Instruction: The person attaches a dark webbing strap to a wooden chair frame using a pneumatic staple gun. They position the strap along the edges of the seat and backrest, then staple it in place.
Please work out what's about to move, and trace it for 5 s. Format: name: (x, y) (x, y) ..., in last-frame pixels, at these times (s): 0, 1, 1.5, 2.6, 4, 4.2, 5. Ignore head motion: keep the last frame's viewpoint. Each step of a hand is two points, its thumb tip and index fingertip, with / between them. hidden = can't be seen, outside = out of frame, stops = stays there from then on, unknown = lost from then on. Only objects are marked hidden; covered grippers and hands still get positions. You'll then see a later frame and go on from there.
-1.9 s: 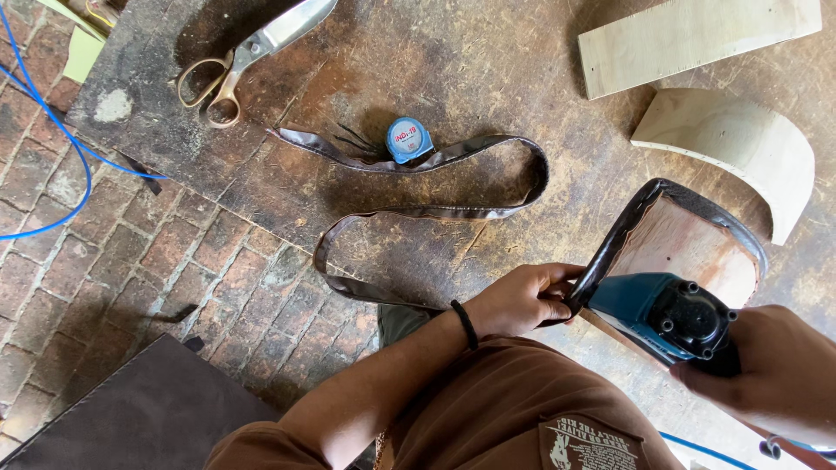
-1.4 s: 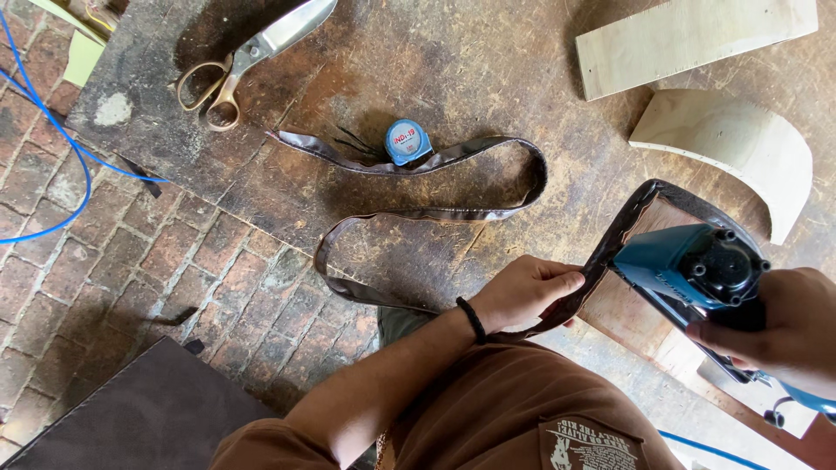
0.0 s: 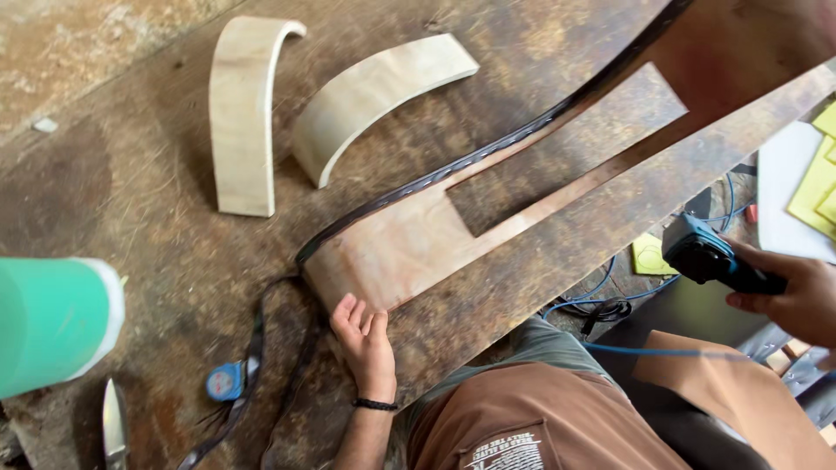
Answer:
blue pneumatic staple gun: (712, 258) (698, 165) (619, 174) stops
curved wooden chair frame with cut-out: (549, 205) (557, 208) (561, 209) (380, 302) (497, 281) (496, 282) (522, 256)
long dark webbing strap: (307, 352) (307, 352) (307, 352) (354, 223) (368, 158) (409, 204) (408, 193)
left hand: (380, 314)/(352, 299) (463, 276)/(457, 275) (452, 256)/(450, 257) (219, 77)/(228, 96) (550, 186)/(549, 182) (402, 125)/(402, 127) (580, 160)/(570, 163)
right hand: (731, 304)/(727, 245) (671, 147)/(680, 127) (696, 141)/(702, 121) (623, 388)/(591, 379) (576, 187)/(564, 201) (578, 196)/(567, 209) (582, 194)/(570, 204)

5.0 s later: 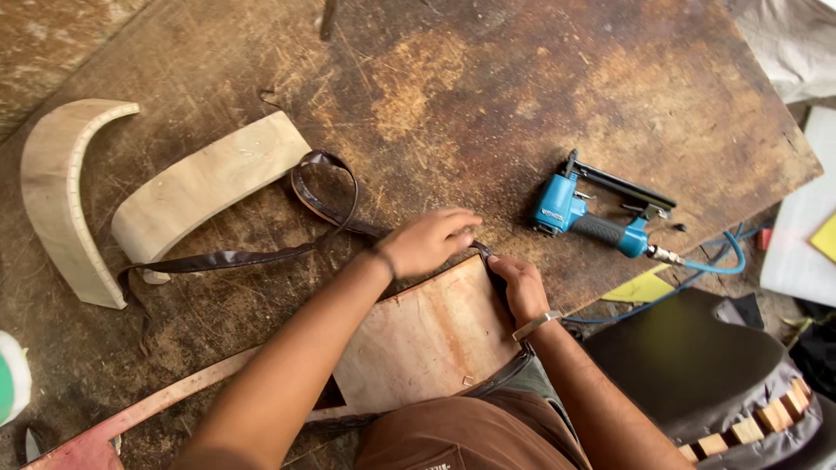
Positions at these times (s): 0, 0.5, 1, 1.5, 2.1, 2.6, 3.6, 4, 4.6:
blue pneumatic staple gun: (594, 215) (594, 215) (594, 215) (594, 215) (594, 215) (594, 215) (570, 207) (555, 276) (538, 284)
curved wooden chair frame with cut-out: (385, 352) (388, 356) (402, 345) (395, 344) (396, 345) (409, 349) (398, 348) (396, 351) (393, 361)
long dark webbing strap: (342, 225) (326, 233) (330, 238) (339, 258) (334, 248) (336, 249) (344, 265) (346, 272) (347, 276)
left hand: (470, 238)/(475, 227) (471, 252)/(459, 264) (483, 255)/(466, 256) (479, 244)/(473, 253) (483, 253)/(465, 255) (479, 252)/(471, 256) (470, 265)/(465, 272) (468, 275)/(462, 277) (465, 279)/(459, 282)
right hand: (496, 262)/(484, 269) (493, 265)/(484, 273) (489, 257)/(484, 269) (492, 257)/(481, 263) (488, 262)/(482, 268) (485, 261)/(478, 267) (559, 230)/(582, 174) (542, 287)/(557, 300) (518, 297)/(532, 308)

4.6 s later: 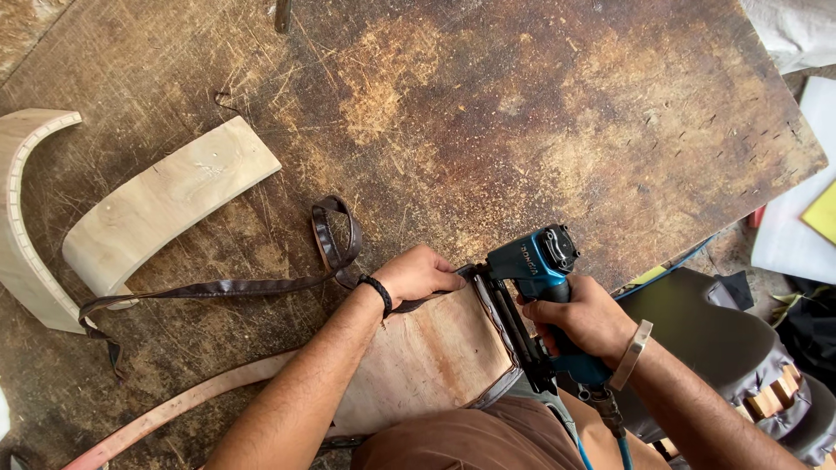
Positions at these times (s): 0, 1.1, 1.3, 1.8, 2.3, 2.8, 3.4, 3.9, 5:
blue pneumatic staple gun: (542, 290) (517, 317) (516, 309) (517, 268) (511, 274) (490, 311) (467, 313) (453, 316) (443, 352)
curved wooden chair frame with cut-out: (392, 372) (396, 361) (402, 357) (403, 351) (401, 352) (389, 358) (370, 370) (370, 363) (357, 354)
long dark webbing strap: (337, 272) (333, 249) (333, 256) (328, 250) (328, 247) (322, 276) (306, 295) (312, 291) (271, 292)
left hand: (463, 286)/(457, 286) (418, 280)/(429, 271) (419, 284)/(424, 276) (417, 285)/(420, 275) (413, 285)/(416, 276) (380, 295)/(385, 285) (375, 307)/(379, 294) (376, 309)/(383, 295) (342, 308)/(338, 294)
right hand: (523, 311)/(538, 322) (508, 337)/(523, 356) (507, 332)/(519, 345) (510, 286)/(511, 284) (497, 295)/(499, 290) (484, 336)/(500, 345) (455, 336)/(468, 351) (439, 339)/(453, 356) (426, 372)/(449, 392)

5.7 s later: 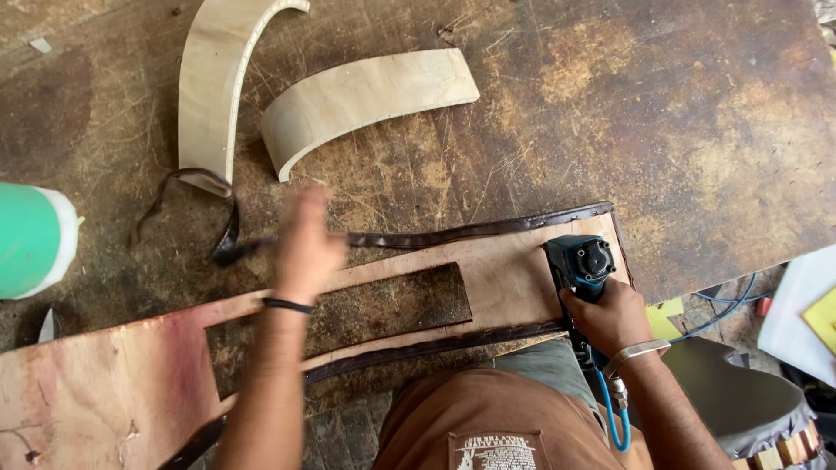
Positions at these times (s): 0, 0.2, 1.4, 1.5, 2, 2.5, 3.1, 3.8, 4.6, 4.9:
blue pneumatic staple gun: (581, 274) (578, 267) (564, 261) (561, 258) (529, 268) (490, 273) (460, 275) (431, 286) (595, 323) (688, 242)
curved wooden chair frame with cut-out: (483, 285) (485, 283) (378, 277) (373, 275) (352, 284) (332, 294) (322, 296) (321, 301) (329, 294) (345, 280)
long dark webbing strap: (366, 240) (367, 253) (355, 258) (350, 257) (339, 265) (324, 279) (307, 282) (306, 286) (323, 282) (340, 265)
left hand: (327, 239)/(319, 198) (489, 220)/(489, 209) (475, 240)/(470, 237) (470, 239)/(468, 238) (439, 245)/(442, 246) (423, 255)/(422, 256) (385, 256)/(386, 268) (379, 255)/(378, 269) (435, 249)/(438, 244) (452, 236)/(452, 229)
right hand: (564, 291)/(583, 305) (564, 285)/(584, 291) (525, 275)/(538, 289) (522, 274)/(536, 291) (493, 285)/(513, 296) (453, 293)/(473, 301) (420, 299)/(440, 307) (395, 309)/(413, 308) (562, 344)/(577, 354) (678, 270)/(691, 246)

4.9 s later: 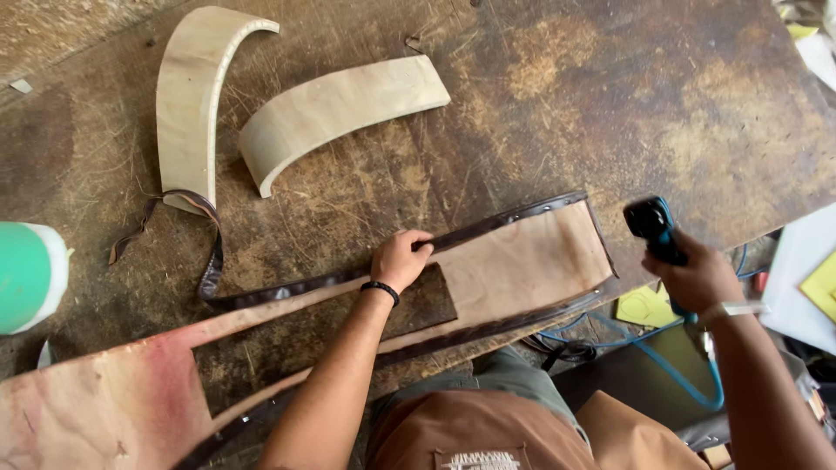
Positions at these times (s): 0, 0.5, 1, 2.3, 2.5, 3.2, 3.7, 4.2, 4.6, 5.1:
blue pneumatic staple gun: (657, 232) (642, 206) (654, 206) (654, 206) (654, 206) (630, 186) (388, 209) (365, 202) (373, 212) (385, 221)
curved wooden chair frame with cut-out: (327, 295) (367, 284) (497, 250) (410, 176) (410, 172) (412, 171) (347, 191) (342, 150) (348, 159) (353, 169)
long dark webbing strap: (320, 281) (350, 278) (365, 266) (276, 254) (271, 255) (283, 265) (274, 263) (277, 266) (282, 263) (295, 264)
left hand: (428, 244)/(428, 237) (476, 235)/(448, 245) (488, 76)/(466, 124) (324, 185)/(319, 181) (322, 176)/(314, 173) (328, 182)/(324, 182) (335, 186)/(329, 188) (336, 187)/(334, 188) (339, 195)/(337, 195) (348, 217)/(352, 219)
right hand: (645, 260)/(656, 236) (647, 237)/(662, 204) (547, 282)/(567, 229) (454, 329)/(442, 299) (457, 334)/(445, 303) (602, 216)/(644, 176) (400, 225)/(375, 183) (380, 200)/(350, 176) (388, 206)/(356, 186) (400, 218)/(371, 198)

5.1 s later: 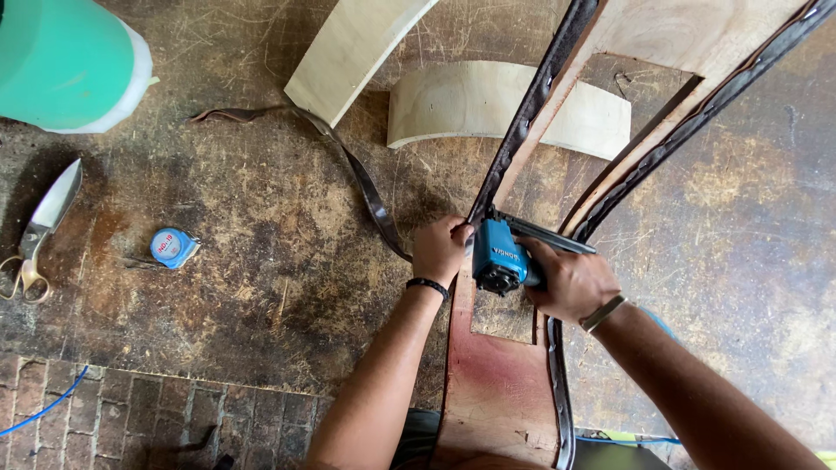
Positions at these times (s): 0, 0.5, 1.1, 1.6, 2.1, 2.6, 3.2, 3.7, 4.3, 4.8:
blue pneumatic staple gun: (509, 258) (501, 260) (501, 275) (503, 295) (507, 283) (514, 277) (517, 278) (510, 280) (512, 282) (509, 287)
curved wooden chair frame with cut-out: (506, 185) (503, 195) (500, 212) (497, 220) (502, 228) (503, 226) (502, 231) (497, 229) stops
long dark webbing strap: (389, 235) (391, 242) (393, 258) (391, 268) (396, 284) (397, 281) (391, 289) (366, 340) (368, 350) (369, 357)
left hand: (470, 225)/(469, 228) (470, 227)/(462, 233) (470, 244)/(463, 249) (462, 266)/(458, 264) (472, 270)/(464, 274) (471, 275)/(464, 282) (473, 283)/(464, 295) (468, 297)/(456, 303) (464, 310)/(455, 311) (466, 319)/(448, 330)
right hand: (534, 271)/(518, 234) (527, 278)/(513, 241) (524, 293)/(510, 259) (529, 309)/(515, 273) (530, 311)/(533, 291) (535, 306)/(536, 280) (539, 310)/(551, 305) (536, 314)/(544, 309) (536, 314)/(539, 305) (535, 320)/(523, 306)

